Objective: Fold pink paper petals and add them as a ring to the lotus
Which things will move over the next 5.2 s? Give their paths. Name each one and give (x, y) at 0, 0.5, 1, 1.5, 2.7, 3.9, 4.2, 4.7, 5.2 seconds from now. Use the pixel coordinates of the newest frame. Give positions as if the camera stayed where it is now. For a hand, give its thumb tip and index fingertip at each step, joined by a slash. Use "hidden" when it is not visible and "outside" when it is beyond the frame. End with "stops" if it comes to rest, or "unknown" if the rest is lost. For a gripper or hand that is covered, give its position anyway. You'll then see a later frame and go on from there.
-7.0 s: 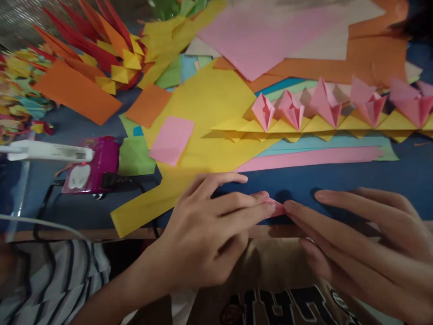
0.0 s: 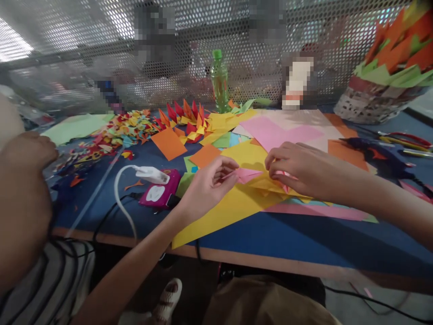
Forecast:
folded pink paper petal: (247, 175) (245, 178) (259, 178) (280, 174) (265, 178) stops
left hand: (241, 177)/(236, 172) (239, 178)/(238, 174) (261, 173)/(262, 156) (276, 178)/(283, 168) (272, 178)/(268, 176) (270, 180)/(270, 180) (261, 179)/(269, 174) (258, 199)/(267, 192) (258, 201)/(266, 193)
right hand: (276, 174)/(276, 181) (330, 79)/(325, 97) (282, 186)/(278, 172) (288, 172)/(295, 154) (296, 215)/(276, 206) (293, 216)/(271, 200) (289, 213)/(275, 205) (296, 214)/(279, 203) (295, 211)/(277, 202)

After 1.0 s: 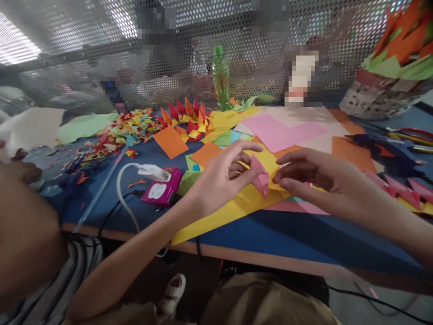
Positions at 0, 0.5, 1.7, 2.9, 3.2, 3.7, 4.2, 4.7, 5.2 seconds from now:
folded pink paper petal: (260, 176) (280, 172) (266, 176) stops
left hand: (261, 171)/(262, 154) (276, 176)/(283, 165) (273, 176)/(269, 174) (271, 178)/(271, 178) (261, 177)/(270, 172) (258, 197)/(268, 190) (259, 199)/(267, 191) (262, 201)/(268, 192) (261, 203)/(267, 193)
right hand: (282, 184)/(279, 170) (288, 170)/(296, 151) (298, 213)/(277, 204) (294, 215)/(272, 198) (290, 211)/(276, 204) (297, 213)/(280, 201) (296, 210)/(278, 201) (311, 198)/(289, 190) (293, 163)/(293, 171)

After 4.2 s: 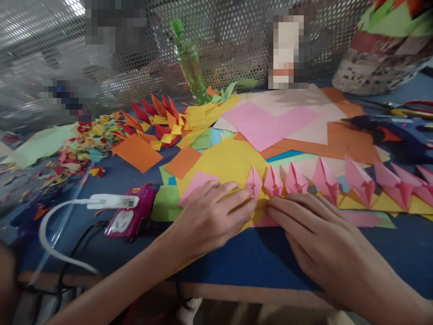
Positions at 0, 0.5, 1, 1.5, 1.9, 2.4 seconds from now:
right hand: (290, 226)/(268, 215) (307, 216)/(279, 206) (283, 165)/(284, 174) outside (395, 54)/(403, 45) (387, 118)/(392, 105)

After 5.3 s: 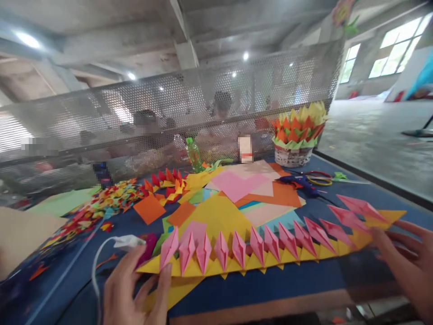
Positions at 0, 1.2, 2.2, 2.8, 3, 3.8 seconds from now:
folded pink paper petal: (169, 248) hidden hidden (184, 250) (185, 248) (188, 248)
folded yellow paper strip with pink petals: (271, 252) (273, 257) (266, 255) (262, 243) (264, 242) (309, 251)
left hand: (166, 262)/(145, 244) (219, 260)/(217, 233) (198, 261)/(192, 242) (288, 279)/(293, 272) (276, 268)/(285, 265) (308, 246)/(298, 253)
right hand: (370, 224)/(384, 215) (327, 267)/(321, 262) (334, 275)/(348, 288) (306, 272)/(302, 266) (312, 274)/(303, 268) (303, 283)/(301, 294)

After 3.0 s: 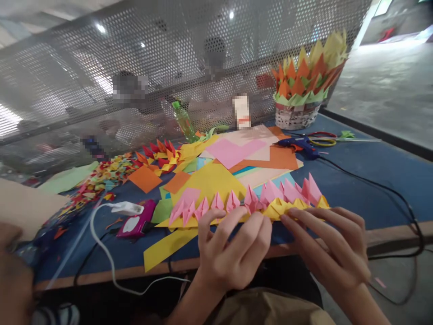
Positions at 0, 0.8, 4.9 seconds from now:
folded yellow paper strip with pink petals: (252, 203) (297, 208) (264, 182)
left hand: (260, 225)/(268, 222) (296, 204)/(285, 211) (206, 175)/(220, 163)
right hand: (296, 228)/(287, 223) (286, 235)/(283, 244) (324, 172)/(334, 169)

